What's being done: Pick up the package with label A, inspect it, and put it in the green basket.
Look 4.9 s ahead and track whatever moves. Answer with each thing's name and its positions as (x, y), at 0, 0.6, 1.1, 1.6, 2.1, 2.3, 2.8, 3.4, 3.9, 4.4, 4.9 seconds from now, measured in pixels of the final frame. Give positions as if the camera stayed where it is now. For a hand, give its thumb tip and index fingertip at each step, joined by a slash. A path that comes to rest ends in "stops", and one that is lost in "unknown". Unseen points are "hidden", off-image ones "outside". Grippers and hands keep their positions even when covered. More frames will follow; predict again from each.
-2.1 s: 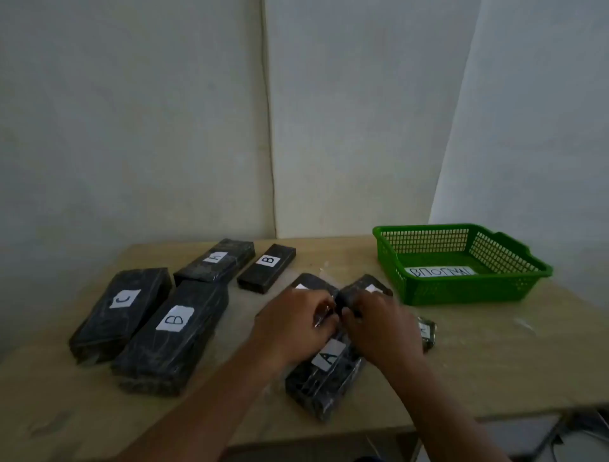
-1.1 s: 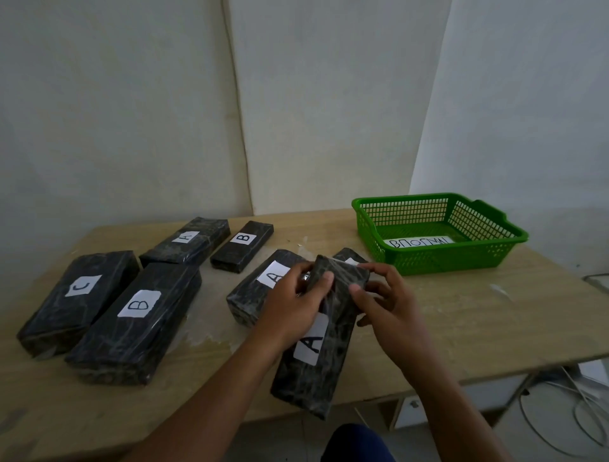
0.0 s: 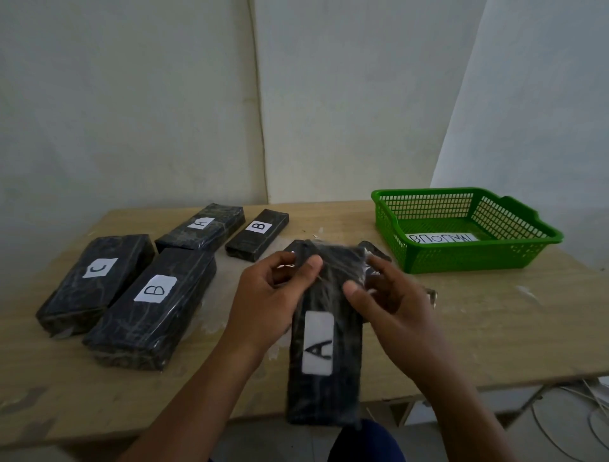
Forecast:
long black wrapped package labeled A: (326, 333) (334, 269) (331, 271) (328, 245) (346, 265) (342, 264) (339, 230) (336, 236) (331, 233) (336, 249) (345, 263)
left hand: (318, 258)/(317, 261) (319, 282)/(323, 284) (316, 279)/(319, 290) (310, 252)/(300, 225) (331, 252)/(341, 213) (328, 254)/(336, 209) (323, 258)/(328, 226) (326, 239)/(330, 212) (320, 240)/(328, 215) (328, 240)/(330, 204) (328, 225)/(338, 209)
right hand: (350, 293)/(349, 259) (348, 293)/(333, 282) (339, 283)/(336, 290) (354, 254)/(348, 223) (354, 256)/(361, 207) (356, 258)/(346, 214) (341, 270)/(344, 216) (347, 249)/(349, 198) (340, 245)/(340, 204) (345, 242)/(336, 212) (330, 257)/(348, 216)

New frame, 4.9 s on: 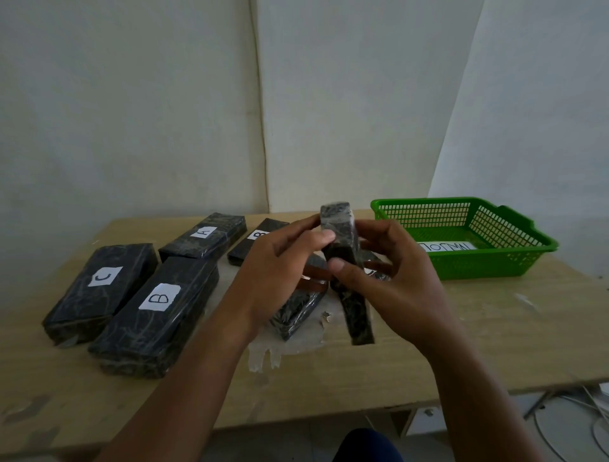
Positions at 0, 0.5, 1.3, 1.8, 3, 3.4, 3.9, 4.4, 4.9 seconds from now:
long black wrapped package labeled A: (347, 271) (334, 272) (333, 245) (330, 252) (338, 243) (342, 240) (347, 265) (340, 264) (321, 265)
left hand: (330, 235)/(340, 220) (329, 267)/(327, 206) (330, 260)/(328, 235) (331, 257)/(344, 264) (324, 222)/(328, 202) (328, 229)/(340, 206) (315, 198)/(333, 239) (340, 246)/(340, 185) (304, 201)/(307, 181)
right hand: (334, 266)/(349, 226) (331, 281)/(346, 223) (333, 258)/(337, 244) (339, 261)/(328, 271) (345, 251)/(342, 212) (348, 237)/(347, 205) (331, 249)/(342, 206) (338, 259)/(358, 199) (315, 308)/(331, 223)

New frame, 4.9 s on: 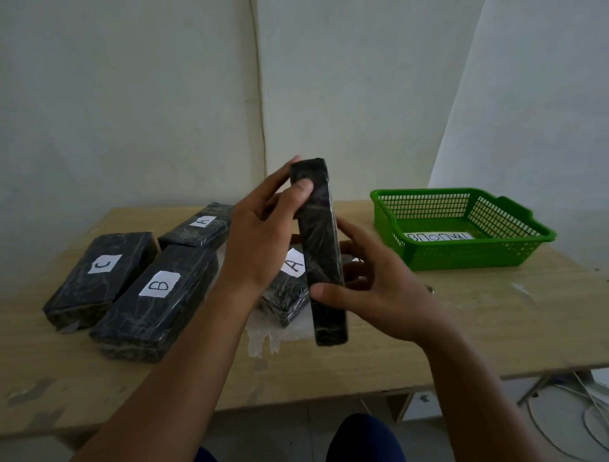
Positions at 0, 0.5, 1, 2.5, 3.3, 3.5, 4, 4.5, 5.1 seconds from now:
long black wrapped package labeled A: (320, 251) (338, 226) (338, 229) (348, 216) (344, 264) (341, 256) (337, 251) (336, 256) (337, 222)
left hand: (303, 186)/(306, 167) (330, 233)/(333, 213) (324, 245)/(331, 220) (336, 213)/(337, 200) (326, 216)/(323, 204) (320, 220)/(317, 192) (322, 215)/(324, 191) (306, 196)/(307, 189) (319, 224)/(325, 216)
right hand: (313, 293)/(330, 210) (341, 244)/(323, 239) (338, 250)/(324, 248) (354, 214)/(336, 223) (356, 211)/(356, 211) (352, 218)/(358, 208) (367, 220)/(359, 206) (336, 257)/(337, 234) (356, 258)/(343, 244)

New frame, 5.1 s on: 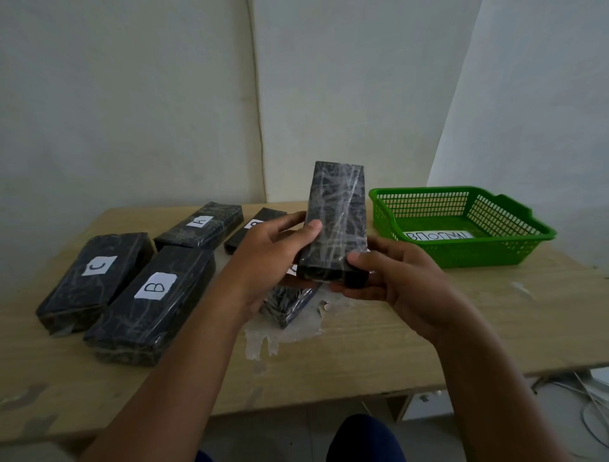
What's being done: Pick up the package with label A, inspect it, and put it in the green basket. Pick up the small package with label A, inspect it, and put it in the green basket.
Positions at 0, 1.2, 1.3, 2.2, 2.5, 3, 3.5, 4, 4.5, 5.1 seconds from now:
long black wrapped package labeled A: (336, 222) (348, 223) (345, 234) (371, 229) (404, 199) (451, 188) (448, 222) (444, 238) (444, 237) (446, 232)
left hand: (318, 224)/(323, 215) (305, 217)/(318, 204) (309, 231)/(319, 204) (366, 263)/(370, 222) (394, 226)/(395, 190) (438, 210)/(429, 176) (445, 235)/(434, 209) (431, 240)/(435, 227) (430, 242)/(436, 232) (412, 259)/(414, 254)
right hand: (355, 259)/(342, 245) (378, 208)/(373, 207) (385, 207)/(376, 206) (424, 208)/(391, 229) (451, 218)/(429, 237) (441, 282)/(441, 279) (440, 279)/(439, 275) (441, 279)/(441, 277) (440, 278)/(440, 275) (437, 279)/(435, 288)

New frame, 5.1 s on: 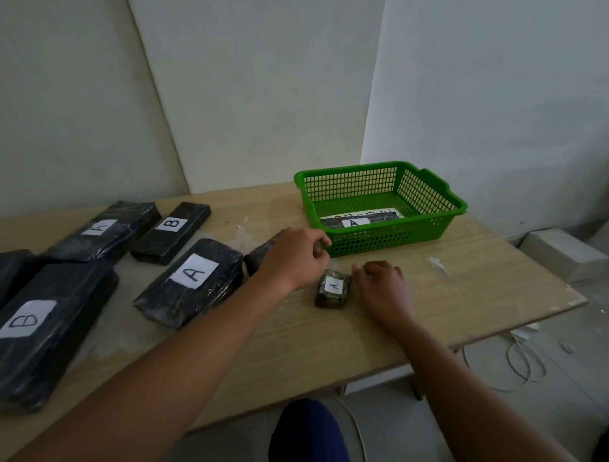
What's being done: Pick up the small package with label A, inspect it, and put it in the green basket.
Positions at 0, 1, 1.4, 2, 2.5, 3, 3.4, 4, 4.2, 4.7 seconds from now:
small greenish wrapped package labeled A: (333, 289) (262, 248) (269, 243) (265, 246) (255, 231) (261, 226) (262, 226) (263, 226) (262, 237) (260, 233)
left hand: (325, 250)/(329, 244) (238, 269)/(233, 223) (246, 250)/(250, 228) (244, 238)/(237, 223) (238, 245)/(233, 202) (236, 238)/(226, 207) (234, 232)/(232, 210) (234, 233)/(243, 195) (238, 243)/(236, 199) (234, 222)/(239, 204)
right hand: (355, 266)/(357, 273) (250, 270)/(262, 237) (258, 258)/(268, 240) (257, 258)/(272, 224) (254, 242)/(266, 234) (254, 240)/(254, 212) (253, 236)/(259, 215) (251, 234)/(262, 208) (250, 247)/(259, 213) (248, 242)/(255, 214)

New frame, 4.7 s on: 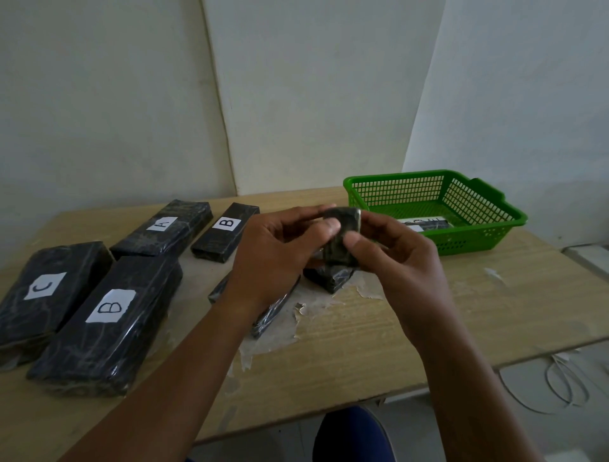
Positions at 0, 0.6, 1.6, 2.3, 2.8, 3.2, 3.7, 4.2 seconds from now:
small greenish wrapped package labeled A: (342, 235) (342, 246) (350, 242) (351, 237) (347, 239) (342, 251) (341, 247) (345, 241)
left hand: (328, 223)/(334, 206) (327, 245)/(338, 244) (340, 250)/(342, 207) (339, 253)/(343, 212) (336, 232)/(338, 220) (337, 233)/(344, 248) (331, 212)/(336, 248) (331, 243)/(329, 209)
right hand: (352, 243)/(348, 216) (344, 248)/(341, 249) (356, 251)/(357, 213) (361, 252)/(358, 204) (354, 238)/(345, 230) (347, 240)/(340, 247) (340, 245)/(345, 214) (348, 244)/(345, 213)

